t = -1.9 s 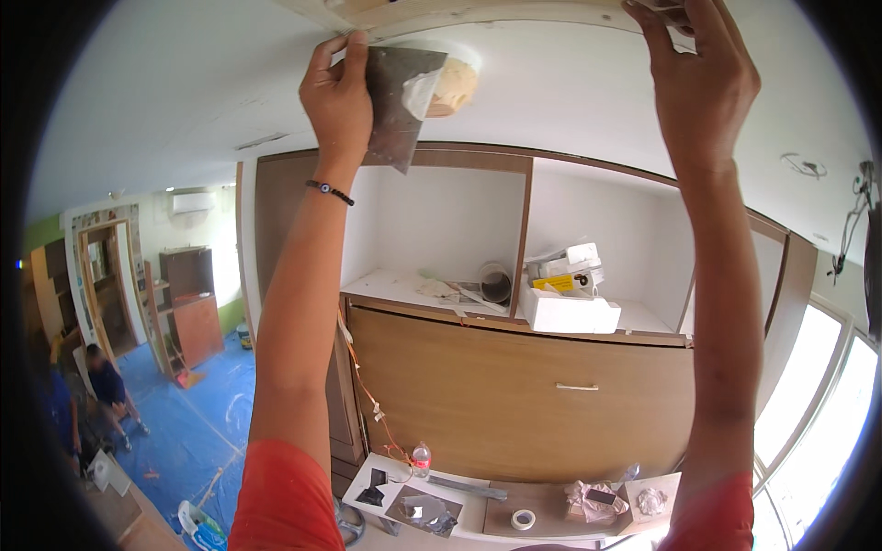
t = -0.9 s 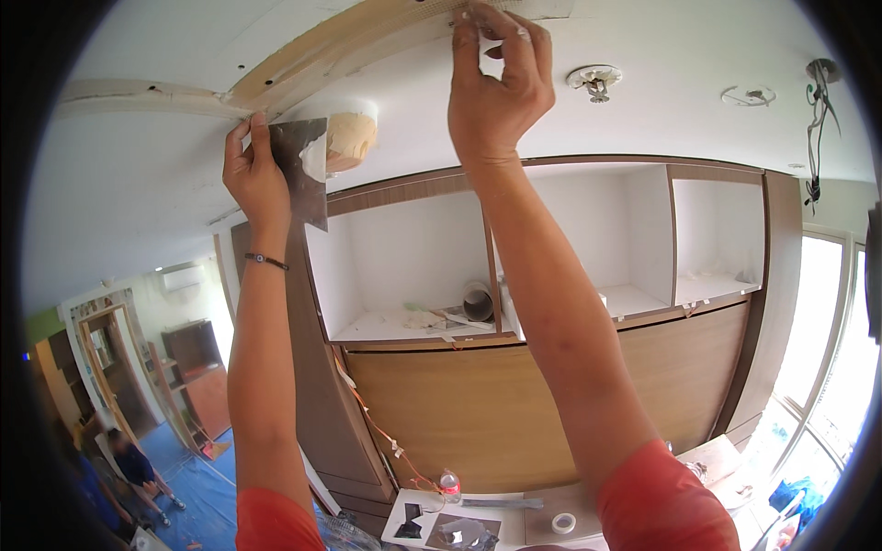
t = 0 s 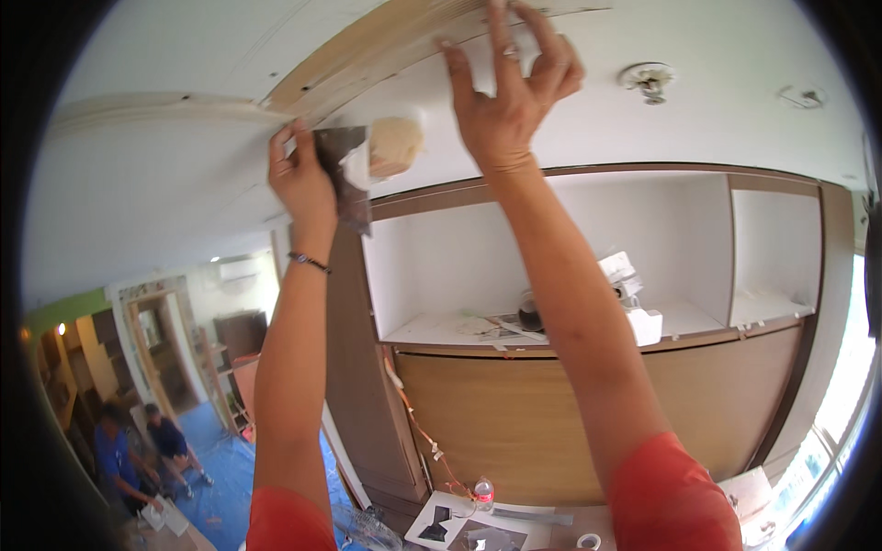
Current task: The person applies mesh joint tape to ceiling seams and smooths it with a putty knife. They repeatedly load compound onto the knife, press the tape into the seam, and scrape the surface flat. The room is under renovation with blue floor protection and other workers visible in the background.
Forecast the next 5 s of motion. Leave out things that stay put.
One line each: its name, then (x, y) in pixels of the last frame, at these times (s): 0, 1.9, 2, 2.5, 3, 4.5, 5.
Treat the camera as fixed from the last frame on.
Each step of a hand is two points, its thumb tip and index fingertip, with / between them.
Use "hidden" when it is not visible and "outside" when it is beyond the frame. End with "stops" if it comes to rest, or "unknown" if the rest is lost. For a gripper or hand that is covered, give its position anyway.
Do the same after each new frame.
gray metal putty scraper: (345, 172) (235, 198) (248, 173) (268, 135) (258, 154) (233, 225) (314, 211)
strip of mesh joint tape: (413, 52) hidden hidden hidden (353, 100) (409, 59) (422, 43)
left hand: (304, 123)/(307, 125) (243, 232)/(266, 188) (254, 199)/(287, 161) (274, 155)/(311, 124) (261, 175)/(292, 143) (243, 257)/(253, 211) (319, 224)/(336, 211)
right hand: (461, 40)/outside (384, 56)/outside (394, 54)/outside (409, 47)/outside (410, 52)/outside (390, 73)/(501, 0) (502, 73)/(534, 16)

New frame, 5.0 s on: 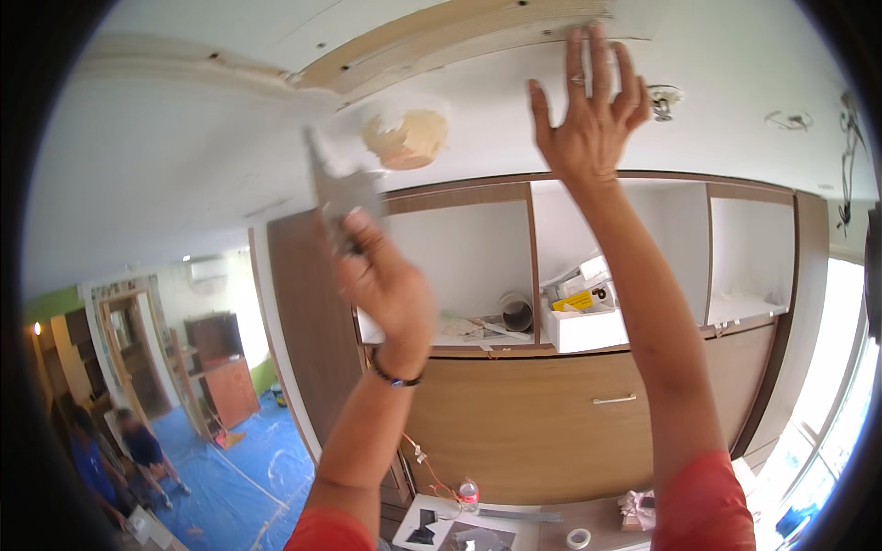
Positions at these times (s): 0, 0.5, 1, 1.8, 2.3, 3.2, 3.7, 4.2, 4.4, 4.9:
gray metal putty scraper: (345, 200) (516, 92) (513, 51) (548, 74) (554, 67) outside hidden outside outside outside
left hand: (354, 213)/(365, 202) (536, 117)/(495, 76) (550, 72)/(495, 42) (566, 113)/(542, 58) (571, 100)/(547, 48) outside unknown
right hand: (532, 82)/(571, 35) (590, 99)/(582, 42) (625, 97)/(588, 45) (640, 89)/(613, 40) (640, 86)/(620, 38) (617, 213)/(622, 174) (550, 501)/(549, 500) outside outside outside/(523, 550)

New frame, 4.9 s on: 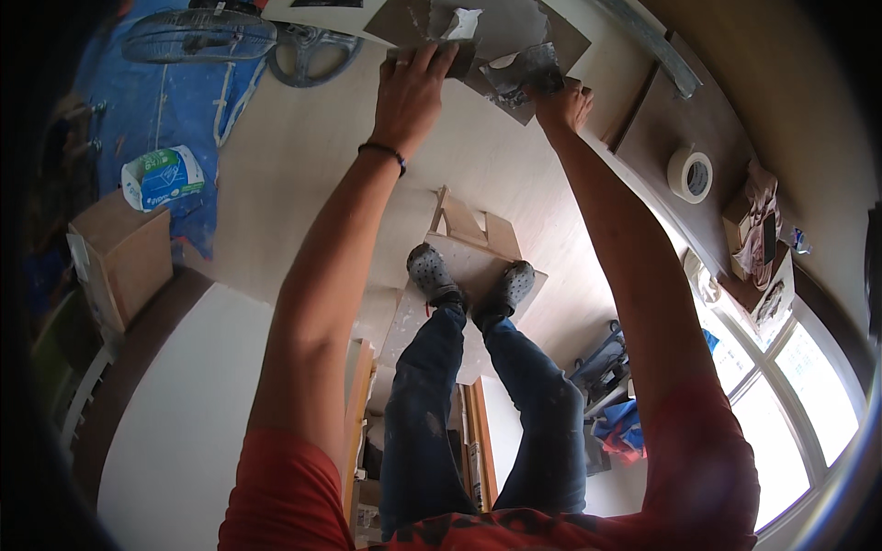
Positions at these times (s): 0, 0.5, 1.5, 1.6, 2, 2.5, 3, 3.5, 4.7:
gray metal putty scraper: (438, 55) (453, 37) hidden hidden hidden hidden hidden hidden hidden
dark metal putty scraper: (522, 73) (558, 91) hidden hidden hidden hidden hidden hidden hidden
left hand: (426, 78)/(450, 46) (453, 54)/(470, 35) unknown
right hand: (524, 90)/(571, 83) (556, 100)/(575, 98) (834, 389)/(830, 322) unknown

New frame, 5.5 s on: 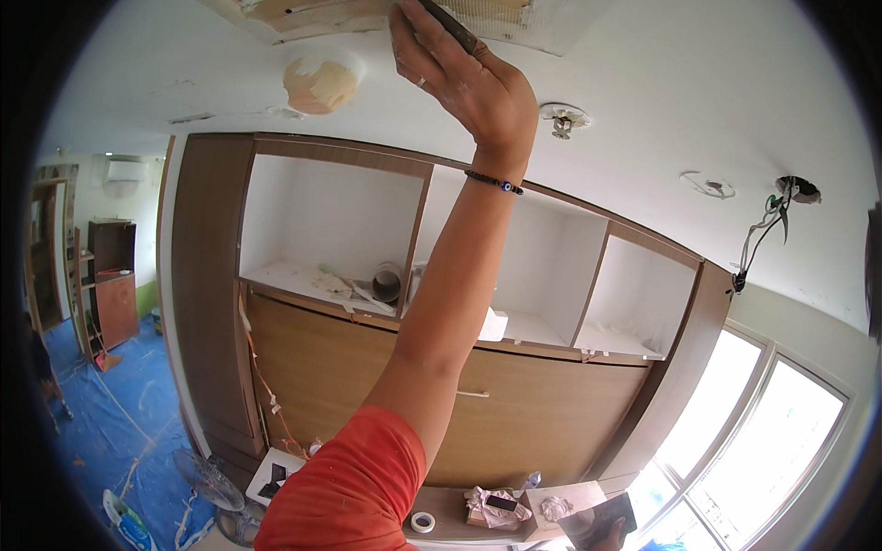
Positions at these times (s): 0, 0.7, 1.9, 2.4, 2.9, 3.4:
gray metal putty scraper: (448, 22) (505, 27) (493, 479) (502, 477) (444, 467) (466, 493)
dark metal putty scraper: (599, 523) (609, 535) (580, 474) (534, 495) (548, 499) (517, 496)
left hand: (469, 28)/outside (555, 32)/outside (483, 463)/(492, 457) (483, 486)/(494, 471) (438, 472)/(445, 459) (455, 478)/(458, 467)
right hand: (615, 521)/(601, 522) (622, 529)/(613, 529) (608, 475)/(599, 465) (562, 490)/(539, 485) (575, 494)/(559, 487) (526, 497)/(512, 506)

